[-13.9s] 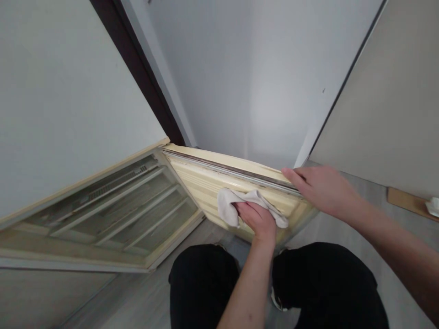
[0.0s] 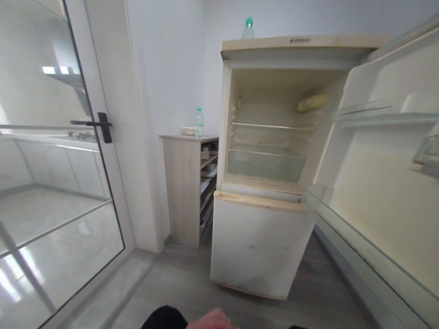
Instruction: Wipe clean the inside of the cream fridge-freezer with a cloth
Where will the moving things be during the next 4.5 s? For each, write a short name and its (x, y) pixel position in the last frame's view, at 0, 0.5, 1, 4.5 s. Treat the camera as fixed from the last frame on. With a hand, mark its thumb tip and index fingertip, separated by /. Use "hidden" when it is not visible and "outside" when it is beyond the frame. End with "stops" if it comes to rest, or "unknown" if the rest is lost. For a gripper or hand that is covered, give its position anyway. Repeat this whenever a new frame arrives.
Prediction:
off-white cloth: hidden hidden (302, 183) (288, 89)

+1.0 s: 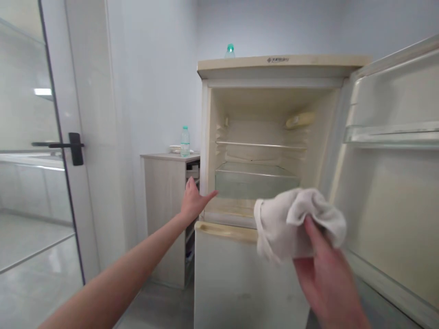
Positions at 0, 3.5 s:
off-white cloth: (296, 222) (273, 108)
right hand: (301, 227)/(304, 213) (284, 98)/(268, 93)

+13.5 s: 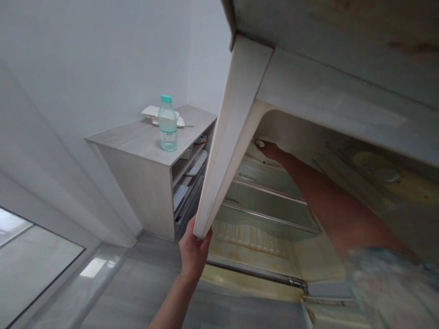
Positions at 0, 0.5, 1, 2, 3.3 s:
off-white cloth: (260, 144) (261, 164) (262, 147) hidden hidden
right hand: (256, 145)/(255, 142) (275, 167)/(266, 158) (269, 149)/(268, 147) unknown

